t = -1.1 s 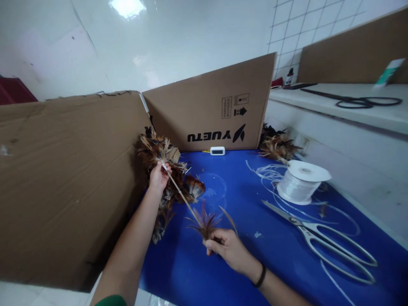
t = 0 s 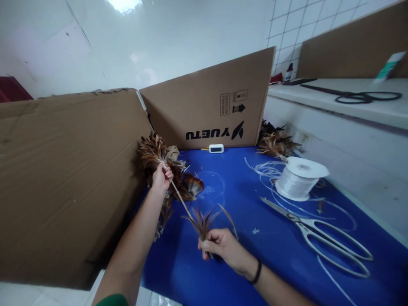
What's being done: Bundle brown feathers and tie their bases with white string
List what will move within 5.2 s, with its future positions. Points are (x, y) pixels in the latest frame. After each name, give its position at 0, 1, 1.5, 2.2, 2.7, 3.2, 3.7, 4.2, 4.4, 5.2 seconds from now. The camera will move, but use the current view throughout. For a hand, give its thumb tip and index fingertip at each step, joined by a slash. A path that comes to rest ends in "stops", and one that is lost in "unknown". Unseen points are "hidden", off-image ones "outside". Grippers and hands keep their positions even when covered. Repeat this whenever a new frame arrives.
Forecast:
small bunch of brown feathers: (202, 227) (205, 221) (206, 219) (228, 198) (235, 194) (236, 195) (236, 197) (236, 198) (236, 199) (232, 198)
left hand: (164, 161)/(167, 165) (152, 165)/(150, 163) (150, 170)/(148, 164) (190, 185)/(190, 182) (232, 207)/(234, 214) (232, 208)/(230, 214) (230, 208)/(227, 216) (230, 208)/(231, 216) (230, 209)/(231, 217) (225, 207)/(225, 213)
right hand: (202, 244)/(202, 249) (205, 237)/(210, 245) (205, 236)/(210, 244) (224, 210)/(227, 220) (231, 205)/(232, 212) (230, 206)/(230, 211) (229, 206)/(228, 209) (229, 205)/(229, 212) (228, 206)/(229, 214) (227, 208)/(226, 208)

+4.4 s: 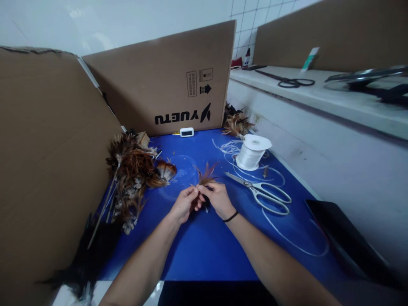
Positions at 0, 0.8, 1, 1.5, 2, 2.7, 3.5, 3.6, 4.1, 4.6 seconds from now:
small bunch of brown feathers: (205, 178) (201, 177) (191, 171) (187, 169) (183, 169) (192, 174) (201, 179) stops
single brown feather: (206, 207) (206, 207) (206, 207) (197, 201) (199, 194) (209, 179) (208, 179) (208, 180) (207, 180) (210, 184)
left hand: (200, 187)/(201, 195) (196, 186)/(196, 192) (188, 182)/(189, 187) (186, 181)/(186, 185) (184, 181)/(184, 184) (193, 187)/(193, 190) (200, 194)/(200, 195) stops
right hand: (198, 185)/(200, 192) (197, 187)/(197, 187) (197, 193)/(201, 193) (200, 199)/(201, 202) (203, 195)/(203, 199) (206, 182)/(211, 177) (209, 181)/(213, 178) (209, 181)/(213, 178) (209, 182)/(211, 180) (211, 185)/(207, 185)

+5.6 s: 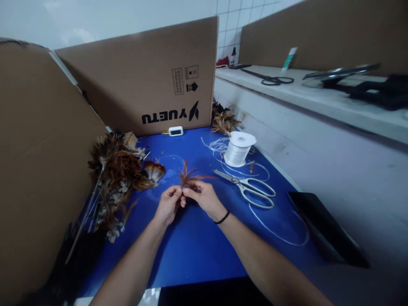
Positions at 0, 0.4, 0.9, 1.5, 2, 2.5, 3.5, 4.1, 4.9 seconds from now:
small bunch of brown feathers: (185, 179) (176, 172) (176, 172) (177, 172) (178, 172) (178, 172) (177, 172) (176, 171) (189, 178)
short piece of white string: hidden hidden hidden hidden hidden hidden (202, 148) (194, 191) (200, 201)
long white string from the spool: (274, 234) (274, 234) (274, 234) (274, 234) (258, 215) (259, 217) (238, 176) stops
left hand: (182, 188)/(183, 191) (175, 183)/(177, 185) (176, 183)/(177, 185) (178, 184)/(178, 186) (178, 184)/(178, 186) (178, 183)/(178, 187) (177, 182)/(179, 186) (177, 183)/(178, 186) (186, 187)/(186, 192)
right hand: (184, 189)/(184, 188) (205, 183)/(203, 181) (241, 191)/(237, 183) (257, 185)/(252, 181) (243, 176)/(240, 178) (240, 173)/(238, 177) (203, 152)/(202, 153) (200, 192)/(199, 195) (189, 196)/(189, 195)

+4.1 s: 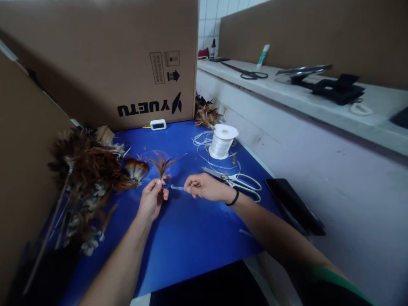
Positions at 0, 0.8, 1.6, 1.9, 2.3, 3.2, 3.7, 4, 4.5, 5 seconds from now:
small bunch of brown feathers: (161, 168) (175, 175) (173, 174) (174, 174) (179, 179) (182, 179) (197, 198) (185, 182) (181, 176) (184, 174)
short piece of white string: (181, 188) (187, 197) (180, 188) (179, 188) (177, 188) (177, 192) (187, 194) (191, 204) (181, 198) (185, 197)
left hand: (163, 181)/(163, 184) (172, 185)/(173, 190) (171, 184)/(171, 188) (171, 184)/(172, 189) (172, 186)/(171, 195) (171, 187)/(172, 195) (183, 201)/(185, 204) (171, 188)/(173, 193) (171, 188)/(173, 188) (178, 194)/(181, 189)
right hand: (187, 189)/(187, 191) (176, 194)/(176, 192) (180, 186)/(181, 187) (181, 185)/(181, 187) (183, 187)/(181, 188) (178, 194)/(178, 197) (185, 189)/(186, 191) (178, 189)/(177, 190) (176, 187)/(174, 188) (179, 182)/(182, 189)

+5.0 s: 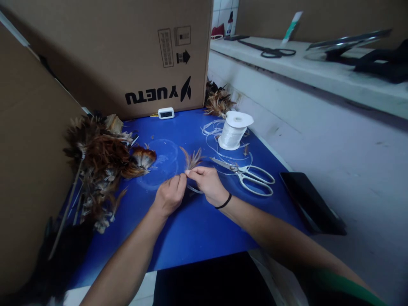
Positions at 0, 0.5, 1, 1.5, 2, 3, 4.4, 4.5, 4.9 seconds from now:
small bunch of brown feathers: (191, 162) (191, 160) (190, 162) (188, 165) (187, 165) (185, 171) (189, 172) (190, 171) (192, 170)
short piece of white string: (191, 186) (194, 188) (193, 188) (191, 187) (192, 189) (194, 195) (190, 194) stops
left hand: (185, 183)/(188, 178) (177, 173)/(187, 179) (184, 178)/(184, 184) (182, 176)/(183, 178) (181, 177)/(183, 179) (188, 181)/(186, 181) (190, 183)/(187, 185) stops
right hand: (186, 171)/(189, 177) (189, 170)/(191, 176) (188, 172)/(192, 178) (186, 175)/(190, 181) (187, 176)/(189, 181) (189, 185)/(188, 188) (192, 179)/(192, 185) (193, 182)/(187, 181) (191, 183)/(188, 186)

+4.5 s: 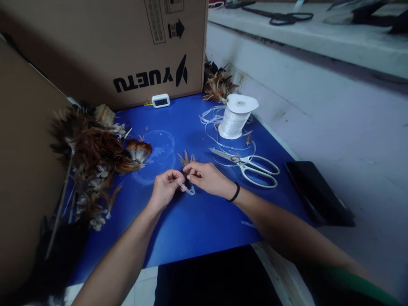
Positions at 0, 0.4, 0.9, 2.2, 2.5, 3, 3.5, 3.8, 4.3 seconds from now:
small bunch of brown feathers: (186, 164) (189, 163) (188, 162) (188, 165) (193, 166) (193, 168) (194, 188) (195, 187) (195, 185)
short piece of white string: (187, 190) (186, 191) (184, 187) (187, 182) (187, 182) (185, 183) (181, 183) (182, 186) (168, 190)
left hand: (186, 177)/(183, 179) (188, 178)/(184, 180) (186, 177)/(181, 179) (185, 179)/(178, 176) (184, 180)/(177, 176) stops

